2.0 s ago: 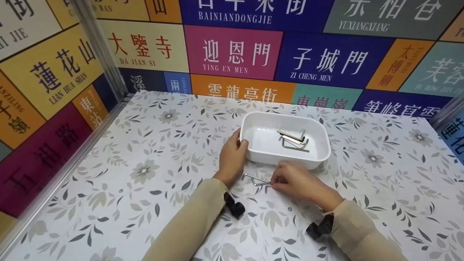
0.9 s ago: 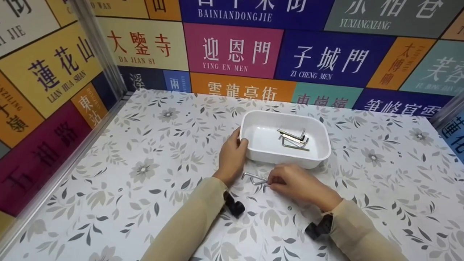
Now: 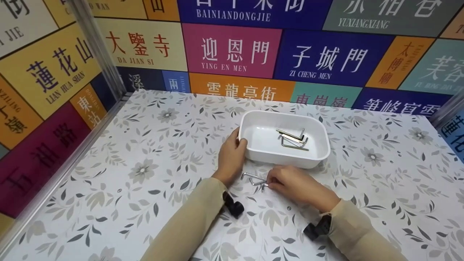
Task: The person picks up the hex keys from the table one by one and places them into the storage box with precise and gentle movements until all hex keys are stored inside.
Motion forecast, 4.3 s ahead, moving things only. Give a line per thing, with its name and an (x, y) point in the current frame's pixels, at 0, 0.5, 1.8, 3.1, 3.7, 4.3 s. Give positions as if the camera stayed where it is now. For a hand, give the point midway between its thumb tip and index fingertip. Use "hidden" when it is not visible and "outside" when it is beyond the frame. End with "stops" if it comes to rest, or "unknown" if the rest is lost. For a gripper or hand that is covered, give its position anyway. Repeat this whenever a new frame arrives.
small thin silver hex key: (265, 186) (263, 187) (262, 187) (261, 186) (264, 181) (271, 155)
right hand: (273, 182) (271, 183) (270, 184) (268, 183) (273, 176) (277, 154)

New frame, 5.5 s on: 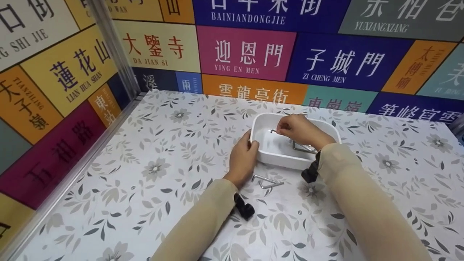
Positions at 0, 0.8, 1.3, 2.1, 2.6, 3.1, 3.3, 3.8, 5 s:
small thin silver hex key: (274, 131) (265, 134) (264, 135) (270, 137) stops
right hand: (282, 130) (274, 131) (273, 132) (275, 136) (278, 162) (271, 172) (268, 175) stops

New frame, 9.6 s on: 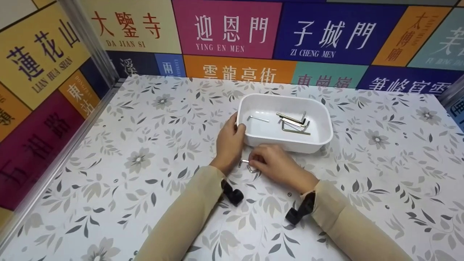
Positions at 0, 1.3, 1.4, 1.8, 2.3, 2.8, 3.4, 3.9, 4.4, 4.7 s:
medium silver hex key: (245, 161) (248, 162) (248, 162) (247, 159) (255, 146) (259, 118) (265, 112) (262, 116) (260, 121) (261, 123)
right hand: (253, 160) (256, 159) (256, 159) (256, 156) (262, 143) (269, 117) (274, 110) (271, 114) (270, 119) (271, 120)

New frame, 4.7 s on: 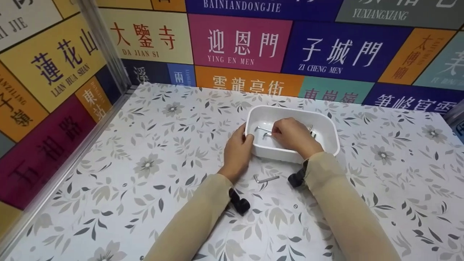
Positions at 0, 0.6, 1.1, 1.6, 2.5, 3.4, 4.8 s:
right hand: (278, 132) (279, 133) (279, 133) (280, 125) (273, 168) (268, 179) (268, 178)

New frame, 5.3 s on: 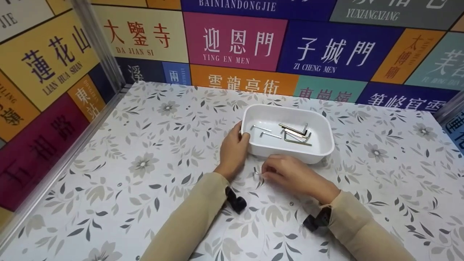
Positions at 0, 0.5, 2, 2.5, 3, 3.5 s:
thick silver hex key: (258, 173) (262, 159) (257, 133) (257, 135) (259, 134) (262, 134)
right hand: (267, 172) (270, 160) (265, 131) (265, 133) (268, 132) (267, 127)

